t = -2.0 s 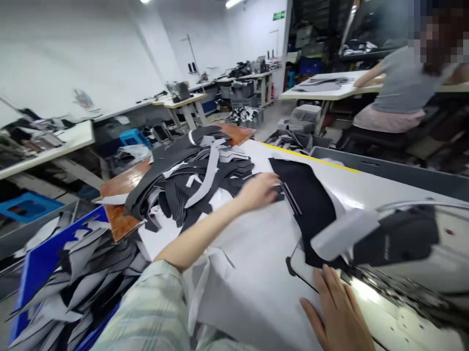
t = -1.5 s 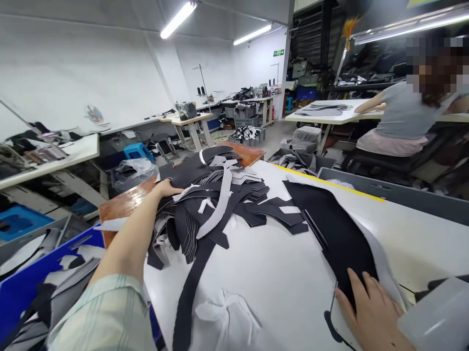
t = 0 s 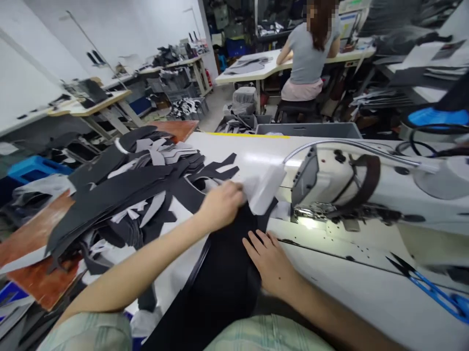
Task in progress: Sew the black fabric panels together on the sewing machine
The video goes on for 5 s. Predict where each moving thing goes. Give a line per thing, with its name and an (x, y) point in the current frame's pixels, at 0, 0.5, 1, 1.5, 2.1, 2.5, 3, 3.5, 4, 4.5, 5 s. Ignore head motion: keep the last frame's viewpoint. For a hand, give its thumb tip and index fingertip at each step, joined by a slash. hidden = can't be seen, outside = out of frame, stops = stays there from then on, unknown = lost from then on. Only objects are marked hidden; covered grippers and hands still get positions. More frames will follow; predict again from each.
black zippered fabric panel: (222, 278) (235, 278) (247, 278) (250, 274) (253, 278) (255, 276) (255, 276) (257, 275) (257, 268) (260, 261) (261, 248)
curved dark gray fabric strip: (189, 195) (236, 211) (264, 208) (274, 209) (278, 205) (278, 205) (279, 205) (282, 215) (278, 227) (292, 246) (291, 249)
left hand: (230, 201)/(235, 201) (263, 223)/(279, 220) (276, 232)/(288, 226) (280, 231)/(293, 224) (283, 229)/(292, 227) (283, 230)/(290, 228) (289, 230)/(289, 228) (279, 228)/(285, 223) (290, 236)/(290, 231) (293, 234)/(293, 228) (289, 235)/(293, 226)
right hand: (257, 264)/(244, 242) (276, 247)/(266, 230) (292, 256)/(278, 242) (294, 256)/(280, 239) (295, 255)/(284, 238) (296, 257)/(285, 239) (295, 252)/(288, 232) (292, 259)/(288, 253) (293, 257)/(288, 244) stops

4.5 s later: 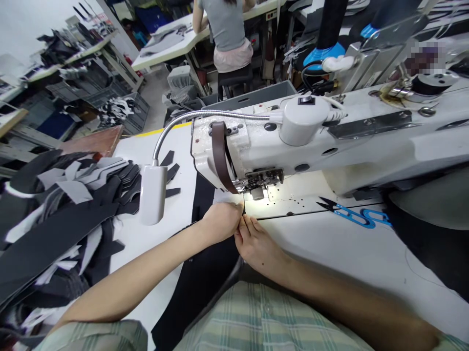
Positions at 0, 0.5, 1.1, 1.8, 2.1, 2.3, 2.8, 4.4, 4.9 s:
black zippered fabric panel: (209, 255) (209, 243) (210, 223) (206, 200) (205, 196) (205, 195) (202, 185) hidden hidden
curved dark gray fabric strip: (202, 244) (201, 248) (213, 239) (215, 212) (213, 207) (213, 206) hidden hidden hidden
black zippered fabric panel: hidden hidden hidden hidden hidden hidden hidden (252, 295) (182, 245)
left hand: (236, 216)/(239, 209) (233, 218)/(239, 207) (230, 222)/(240, 209) (234, 205)/(237, 208) (228, 209)/(237, 210) (232, 204)/(238, 208) (233, 195)/(234, 201) unknown
right hand: (240, 236)/(236, 225) (240, 234)/(237, 226) (248, 232)/(242, 235) (241, 225)/(236, 216) (241, 232)/(236, 224) (240, 228)/(236, 222) (226, 235)/(229, 215) (257, 307)/(280, 293) (176, 284)/(185, 299)

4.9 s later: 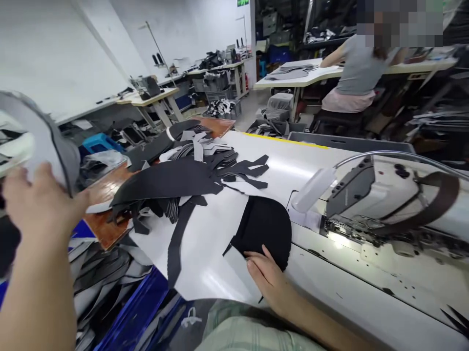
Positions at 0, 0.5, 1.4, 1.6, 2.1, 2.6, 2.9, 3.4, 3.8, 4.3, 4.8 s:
black zippered fabric panel: (40, 138) (53, 245) (53, 245) (53, 245) hidden hidden hidden hidden hidden hidden hidden
black zippered fabric panel: (262, 232) (275, 247) (257, 248) (257, 261) (256, 263) (261, 265) (266, 265) stops
curved dark gray fabric strip: (169, 180) (160, 180) (172, 172) (171, 171) (242, 241) (250, 234) (258, 234) (259, 233) (260, 232) (258, 232) (256, 230)
left hand: (96, 185)/(66, 170) (176, 189)/(182, 165) (206, 186)/(200, 184) (206, 181)/(202, 183) (282, 217)/(279, 218) (317, 245)/(319, 246) (323, 247)/(327, 243) (327, 248)/(328, 243) (328, 250)/(330, 246) (328, 248)/(329, 246) (314, 229)/(312, 228)
right hand: (250, 260)/(246, 277) (283, 282)/(273, 258) (271, 295)/(259, 261) (270, 303)/(258, 279) (280, 284)/(269, 258) (284, 276)/(275, 256) (284, 272)/(278, 253) (286, 273)/(279, 255) (288, 274)/(282, 255) (287, 274)/(280, 256) (293, 272)/(285, 249)

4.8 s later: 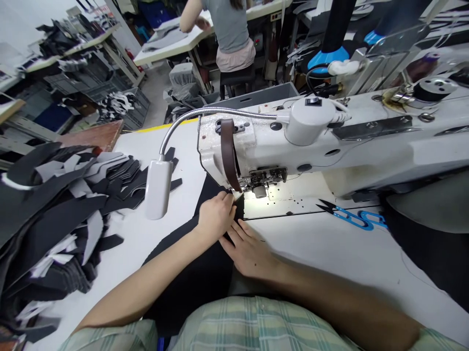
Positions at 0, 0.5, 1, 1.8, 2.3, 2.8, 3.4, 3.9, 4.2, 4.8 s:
black zippered fabric panel: (202, 265) (204, 261) (208, 254) (212, 233) (213, 210) (212, 197) (205, 180) (198, 166) (196, 161) (198, 161)
curved dark gray fabric strip: (178, 241) (181, 254) (189, 240) (206, 243) (209, 234) (212, 216) (217, 199) hidden hidden hidden
left hand: (230, 203)/(231, 203) (237, 221)/(243, 215) (233, 211)/(242, 205) (236, 208)/(238, 205) (233, 213)/(240, 206) (231, 213)/(238, 205) (229, 211)/(236, 206) (231, 199)/(237, 203) (229, 194)/(235, 199) (230, 195)/(235, 197)
right hand: (229, 251)/(217, 236) (227, 259)/(218, 242) (235, 251)/(229, 230) (233, 247)/(226, 229) (228, 249)/(221, 233) (227, 249)/(223, 233) (224, 252)/(224, 229) (212, 255)/(218, 226) (210, 241)/(218, 217) (213, 235)/(220, 211)

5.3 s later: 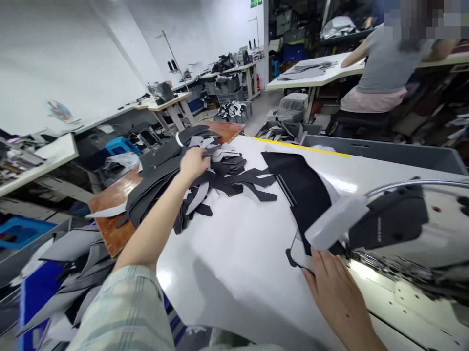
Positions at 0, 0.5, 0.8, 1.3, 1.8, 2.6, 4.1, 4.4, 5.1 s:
black zippered fabric panel: (304, 195) (282, 207) (248, 271) (257, 281) (274, 303) (281, 306) (285, 300) (287, 295) (286, 306)
curved dark gray fabric strip: (165, 175) (174, 167) (178, 170) (257, 209) (270, 225) (292, 232) (308, 224) (303, 233) (292, 256)
left hand: (211, 159)/(209, 154) (198, 158)/(193, 148) (220, 163)/(224, 156) (310, 229)/(320, 227) (308, 243)/(321, 241) (330, 258)/(336, 253) (342, 265)/(333, 262) unknown
right hand: (304, 267)/(308, 248) (266, 254)/(266, 255) (312, 254)/(303, 258) (313, 270)/(303, 247) (325, 289)/(307, 264) (331, 291)/(323, 268) (347, 294)/(341, 271) (342, 299)/(334, 298) (339, 308)/(332, 290)

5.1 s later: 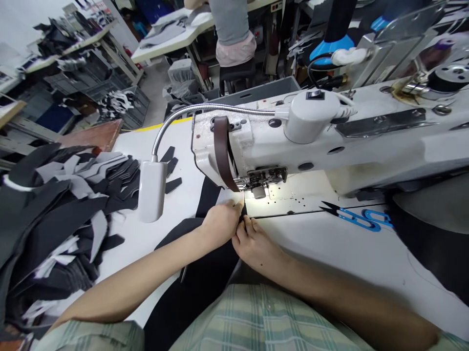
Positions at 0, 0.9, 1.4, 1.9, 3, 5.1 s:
black zippered fabric panel: (205, 268) (206, 248) (207, 225) (209, 211) (204, 189) hidden
curved dark gray fabric strip: (183, 232) (198, 245) (207, 240) (210, 230) (213, 207) hidden
black fabric panel with gray backing: hidden (435, 246) (435, 246) (435, 246) (435, 246) outside
left hand: (237, 214)/(239, 208) (234, 214)/(239, 202) (233, 213)/(239, 202) (230, 211)/(238, 203) (227, 201)/(232, 207) unknown

